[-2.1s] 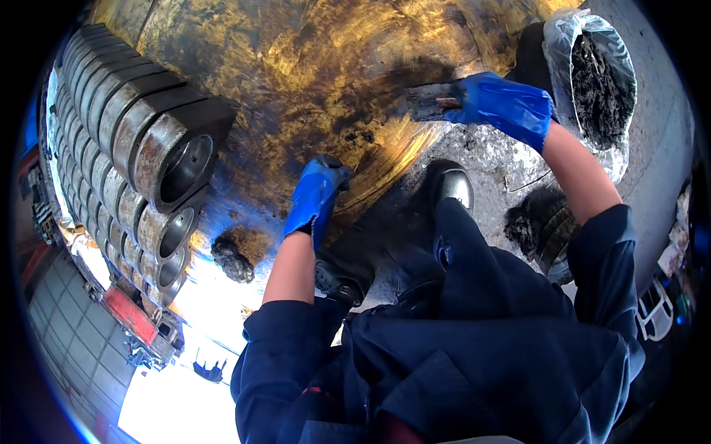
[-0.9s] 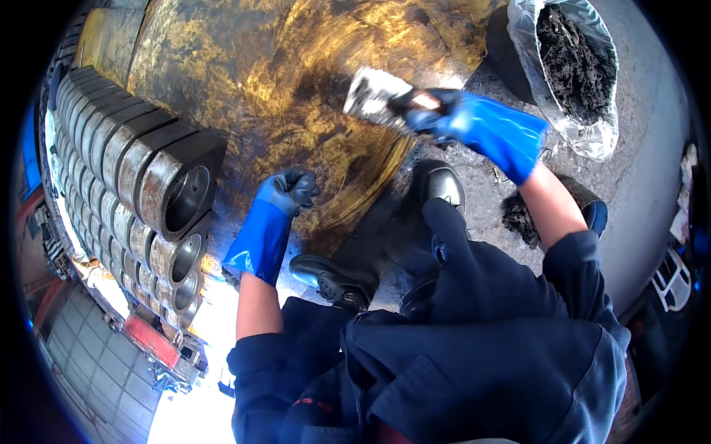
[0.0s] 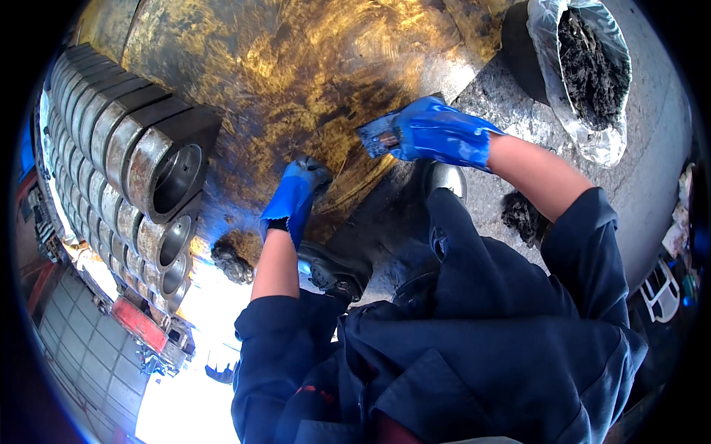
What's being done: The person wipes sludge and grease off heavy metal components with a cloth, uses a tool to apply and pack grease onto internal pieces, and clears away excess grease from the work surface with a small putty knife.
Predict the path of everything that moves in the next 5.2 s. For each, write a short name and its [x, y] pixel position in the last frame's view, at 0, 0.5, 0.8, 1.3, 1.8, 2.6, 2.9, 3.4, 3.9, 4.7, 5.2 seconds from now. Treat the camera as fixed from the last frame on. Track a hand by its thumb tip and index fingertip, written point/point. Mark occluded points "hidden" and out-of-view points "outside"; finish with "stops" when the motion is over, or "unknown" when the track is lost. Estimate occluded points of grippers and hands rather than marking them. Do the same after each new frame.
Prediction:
flat metal trowel with wooden handle: [391, 131] [356, 141] [446, 96] [615, 129] hidden [134, 247] [132, 211] outside [659, 99] [663, 121] [633, 97]
black greasy rag: [521, 215] [521, 215] [521, 215] [521, 215] [521, 215] [521, 215] [504, 197] [561, 171] [668, 217] [651, 145] [663, 147]
left hand: [326, 172]/[331, 172] [330, 163]/[332, 158] [283, 165]/[292, 150] [210, 235]/[203, 207] unknown
right hand: [403, 153]/[401, 140] [378, 159]/[372, 136] [465, 109]/[457, 113] [639, 131]/[602, 126] unknown

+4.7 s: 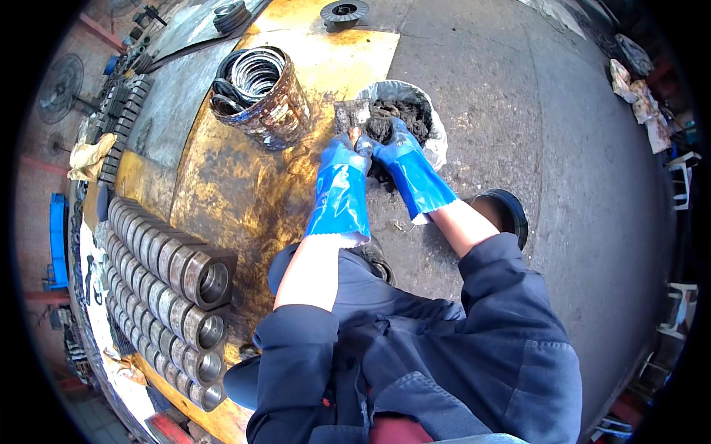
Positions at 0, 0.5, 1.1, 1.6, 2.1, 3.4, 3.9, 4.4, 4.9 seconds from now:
flat metal trowel with wooden handle: [351, 124] [363, 127] [386, 124] [378, 130] [387, 138] [389, 146] [387, 145] [383, 150] [400, 145]
black greasy rag: [386, 131] [423, 113] [421, 103] [385, 112] [394, 78] [372, 118] [373, 115] [381, 116] [447, 103]
left hand: [364, 137]/[350, 143] [368, 123]/[360, 134] [383, 134]/[370, 134] [380, 140]/[370, 138] [364, 150]/[359, 147] [375, 147]/[374, 143] [377, 140]/[368, 141] [371, 147]/[367, 144] [367, 153]/[367, 149]
right hand: [365, 140]/[397, 121] [427, 89]/[416, 93] [408, 100]/[415, 89] [397, 115]/[391, 96] [376, 90]/[376, 71] [382, 126]/[366, 118] [384, 128]/[376, 121] [397, 128]/[391, 113] [423, 101]/[420, 87]

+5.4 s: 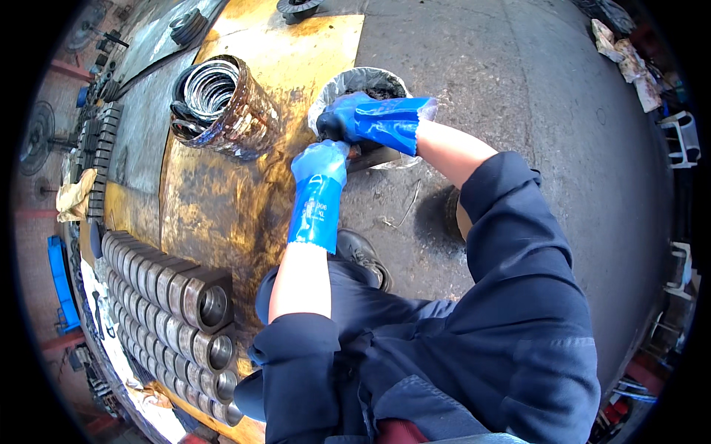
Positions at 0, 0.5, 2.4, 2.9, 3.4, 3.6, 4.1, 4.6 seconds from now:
flat metal trowel with wooden handle: [364, 154] [353, 156] [312, 123] [336, 135] [322, 118] [324, 115] [333, 109] [346, 102]
black greasy rag: [332, 125] [354, 136] [327, 128] [340, 79] [389, 114] [377, 137] [364, 137] [371, 137]
left hand: [342, 156]/[339, 154] [325, 156]/[322, 151] [296, 130]/[312, 125] [304, 142]/[320, 141] [315, 121]/[319, 125] [320, 123]/[314, 129] [312, 123]/[315, 129] [326, 130]/[322, 127]
right hand: [347, 133]/[327, 128] [359, 136]/[350, 134] [340, 131]/[319, 110] [338, 88]/[331, 69] [377, 94]/[374, 95] [358, 115]/[355, 109] [352, 113]/[351, 106] [356, 104]/[350, 100]

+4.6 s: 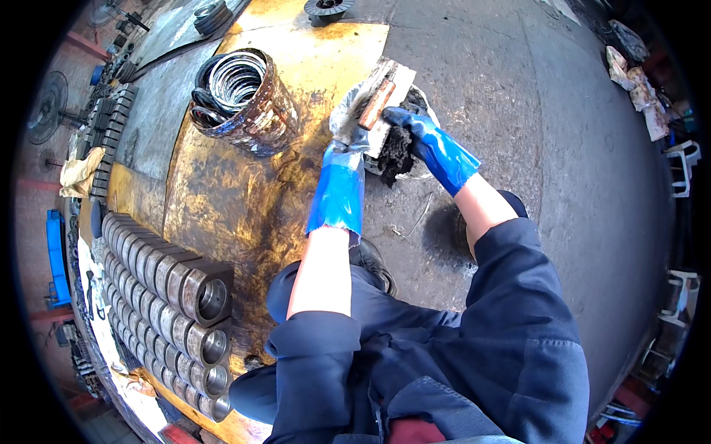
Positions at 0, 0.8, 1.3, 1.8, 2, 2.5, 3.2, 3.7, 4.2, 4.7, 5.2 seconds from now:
flat metal trowel with wooden handle: [378, 107] [352, 138] [353, 153] [354, 157] [366, 150] [362, 134] [391, 152] [388, 153] [380, 154] [373, 152] [360, 142]
black greasy rag: [398, 144] [403, 117] [374, 123] [353, 135] [367, 120] [412, 81] [348, 120] [354, 119] [399, 76] [361, 119] [400, 117]
left hand: [356, 132]/[351, 128] [333, 145]/[337, 140] [343, 146]/[350, 139] [352, 140]/[353, 139] [347, 145]/[345, 146] [339, 135]/[352, 136] [348, 142]/[356, 140] [352, 146]/[356, 142] [362, 145]/[362, 139] [346, 143]/[345, 139] [327, 137]/[327, 134]
right hand: [387, 110]/[380, 105] [415, 81]/[406, 83] [373, 92]/[366, 90] [364, 150]/[348, 122] [375, 137]/[362, 114] [408, 89]/[405, 71] [350, 135]/[336, 112] [370, 127]/[353, 106] [402, 72]/[397, 69] [358, 133]/[359, 109] [394, 126]/[388, 101]

